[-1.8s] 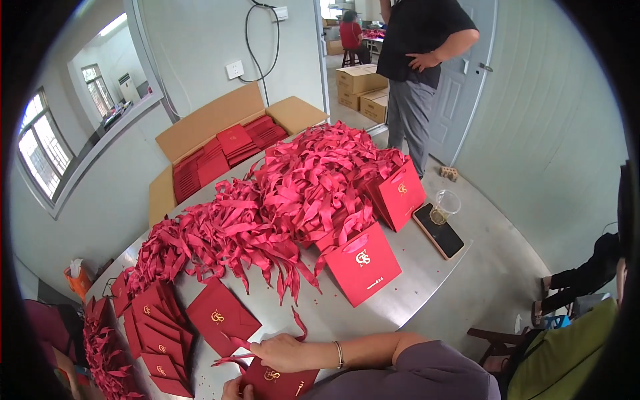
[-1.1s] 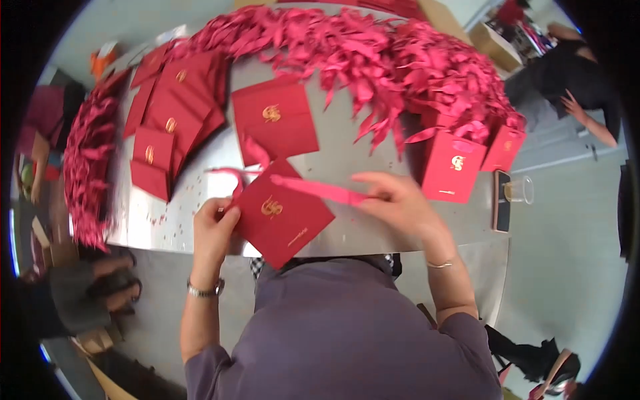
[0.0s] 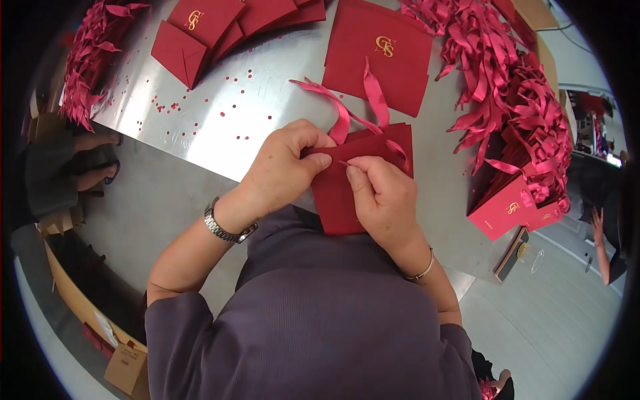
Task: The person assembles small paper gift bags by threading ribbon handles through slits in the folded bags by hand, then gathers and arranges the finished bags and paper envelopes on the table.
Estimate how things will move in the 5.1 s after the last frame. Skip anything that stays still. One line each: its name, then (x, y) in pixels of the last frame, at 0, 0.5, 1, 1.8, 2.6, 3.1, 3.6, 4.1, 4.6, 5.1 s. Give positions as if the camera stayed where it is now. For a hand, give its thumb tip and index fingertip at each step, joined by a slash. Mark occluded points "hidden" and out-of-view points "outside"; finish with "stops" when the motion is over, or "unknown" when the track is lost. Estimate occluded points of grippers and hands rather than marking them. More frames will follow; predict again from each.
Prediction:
red paper gift bag with gold logo: (360, 180) (361, 180) (370, 171) (356, 173) (338, 166) (352, 159) (351, 164) (349, 165) (348, 157) (480, 197)
pink satin ribbon: (397, 153) (393, 155) (390, 147) (380, 141) (345, 155) (358, 128) (359, 129) (354, 126) (387, 152) (515, 196)
left hand: (324, 162)/(327, 150) (320, 161)/(318, 153) (321, 158)/(319, 149) (319, 153)/(313, 146) (287, 134)/(292, 135) (282, 58)/(288, 40) (335, 102)/(340, 98) (327, 82)/(333, 76) (317, 153)/(312, 144) (466, 222)/(496, 199)
right hand: (349, 168)/(354, 164) (338, 165)/(349, 173) (334, 156)/(347, 164) (320, 167)/(336, 161) (342, 199)/(380, 153) (361, 201)/(397, 152) (361, 203)/(385, 162) (359, 204)/(381, 164) (365, 202)/(416, 165) (493, 227)/(509, 230)

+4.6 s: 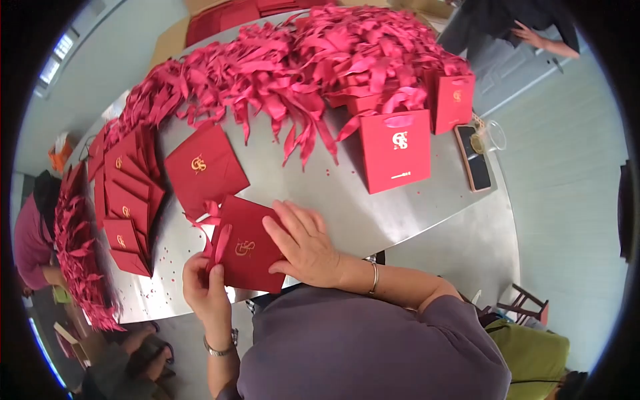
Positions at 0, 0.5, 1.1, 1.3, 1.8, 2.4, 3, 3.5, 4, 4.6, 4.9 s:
red paper gift bag with gold logo: (250, 245) (390, 156) (400, 171) stops
red paper gift bag with gold logo: (205, 170) (205, 170) (211, 171) (221, 188) (252, 254) (255, 258) (262, 255) (267, 257) (258, 251) (250, 263) (251, 260)
pink satin ribbon: (220, 245) (397, 126) (392, 144) (392, 144) hidden hidden hidden hidden hidden hidden hidden
pink satin ribbon: hidden hidden hidden (290, 137) (286, 184) (282, 184) (283, 191) (287, 181) (271, 186) (259, 192) (270, 191)
left hand: (217, 266)/(210, 264) (326, 220)/(317, 184) (196, 150)/(187, 138) (208, 165)/(199, 153) (237, 231)/(227, 220) (241, 239)/(237, 231) (247, 240)/(246, 236) (256, 234)/(254, 229) (241, 224)/(238, 219) (234, 245)/(235, 237) (231, 244)/(234, 233)
right hand: (275, 265)/(270, 218) (417, 166)/(436, 149) (328, 166)/(316, 153) (298, 160)/(294, 152) (256, 232)/(258, 225) (257, 232)/(263, 228) (268, 238)/(269, 232) (264, 234)/(271, 230) (246, 226)/(250, 221) (236, 239)/(238, 236) (241, 235)/(244, 232)

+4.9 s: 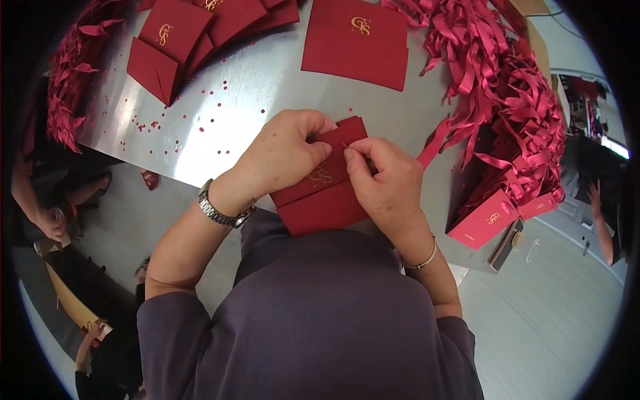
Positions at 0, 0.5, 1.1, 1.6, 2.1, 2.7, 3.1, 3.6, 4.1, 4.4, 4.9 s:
pink satin ribbon: (430, 150) (427, 148) (357, 174) (342, 152) (357, 160) (377, 188) (340, 153) (336, 147) (328, 136) (331, 131) (325, 148)
left hand: (324, 148)/(331, 138) (325, 150)/(337, 135) (328, 137)/(334, 141) (253, 80)/(254, 77) (282, 161)/(280, 149) (270, 166)/(268, 157) (274, 169)/(275, 159) (273, 170)/(273, 159) (273, 168)/(273, 156) (270, 165)/(275, 154) (260, 172)/(267, 169)
right hand: (350, 152)/(356, 152) (343, 146)/(352, 149) (336, 158)/(351, 133) (339, 168)/(347, 118) (363, 185)/(363, 137) (430, 301)/(436, 255) (315, 189)/(314, 185) (297, 172)/(312, 182) (294, 167)/(308, 171) (286, 167)/(303, 170) (280, 188)/(294, 192)

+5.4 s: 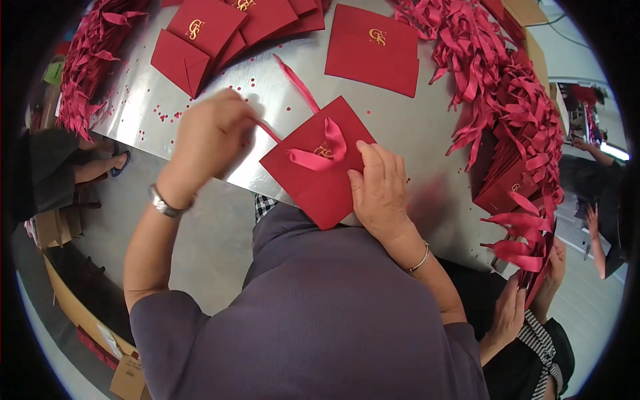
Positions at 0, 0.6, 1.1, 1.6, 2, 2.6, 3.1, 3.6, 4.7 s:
red paper gift bag with gold logo: (324, 163) (326, 163) (325, 163) (323, 158) (309, 158) hidden hidden hidden (375, 142)
pink satin ribbon: (322, 157) (330, 134) (314, 154) (300, 132) hidden hidden hidden hidden (355, 88)
left hand: (248, 126)/(253, 126) (327, 157)/(322, 145) (247, 122)/(251, 118) (262, 123)/(262, 113) (272, 122)/(270, 110) (266, 100)/(265, 100) (268, 101)/(266, 105) (269, 100)/(265, 102) (246, 100)/(248, 81)
right hand: (353, 172)/(361, 142) (351, 172)/(350, 146) (350, 175)/(352, 149) (341, 175)/(344, 150) (333, 165)/(337, 159) (320, 156)/(332, 150) (328, 155)/(340, 148) (333, 143)/(356, 124) (326, 191)/(328, 158)

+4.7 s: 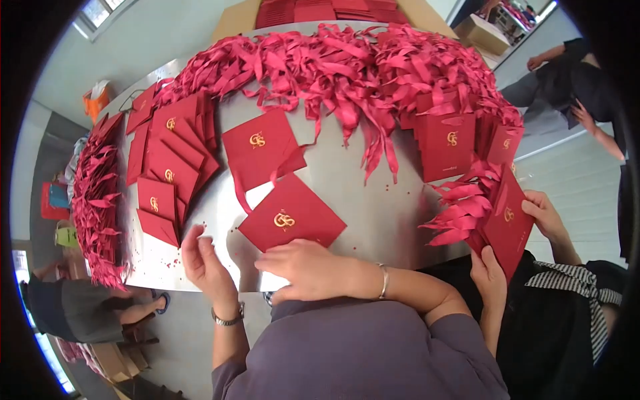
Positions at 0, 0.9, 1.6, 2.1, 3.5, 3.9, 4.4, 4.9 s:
red paper gift bag with gold logo: (292, 220) (299, 240) (302, 246) (301, 249) (303, 249) (302, 245) (299, 242) (293, 246)
pink satin ribbon: (255, 195) (290, 179) (288, 184) (288, 183) (302, 183) (296, 181) (291, 180) (288, 183)
pink satin ribbon: hidden (324, 165) (317, 164) (314, 174) (315, 220) (315, 221) (328, 211) (347, 209)
left hand: (203, 239)/(198, 226) (289, 217)/(288, 209) (289, 221)/(289, 212) (289, 221)/(290, 213) (238, 207)/(237, 196) (269, 242)/(263, 233) (259, 246)/(255, 231) (252, 246)/(247, 233)
right hand: (276, 272)/(265, 250) (304, 208)/(305, 205) (296, 213)/(297, 201) (296, 216)/(293, 205) (309, 234)/(310, 203) (325, 233)/(319, 207) (389, 260)/(349, 210) (351, 213)/(341, 208)

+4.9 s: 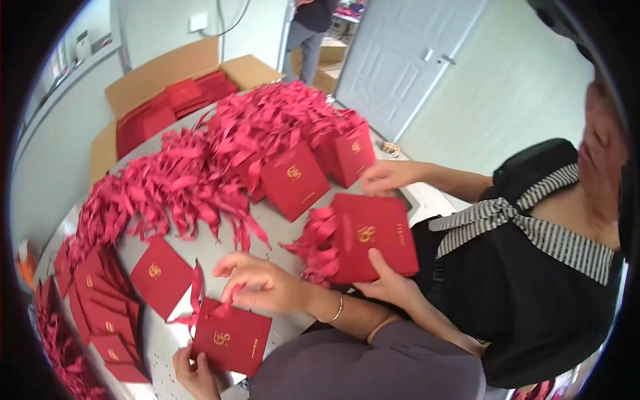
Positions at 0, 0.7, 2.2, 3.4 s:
red paper gift bag with gold logo: (231, 338) (233, 339) (239, 335) (236, 317)
pink satin ribbon: (230, 298) (219, 320) (212, 321) hidden
left hand: (201, 354)/(191, 345) (201, 353)/(198, 351) (209, 345)/(206, 345) (195, 342)/(198, 334)
right hand: (234, 299)/(225, 299) (212, 353)/(213, 350) (222, 347)/(226, 344) (208, 345)/(212, 341)

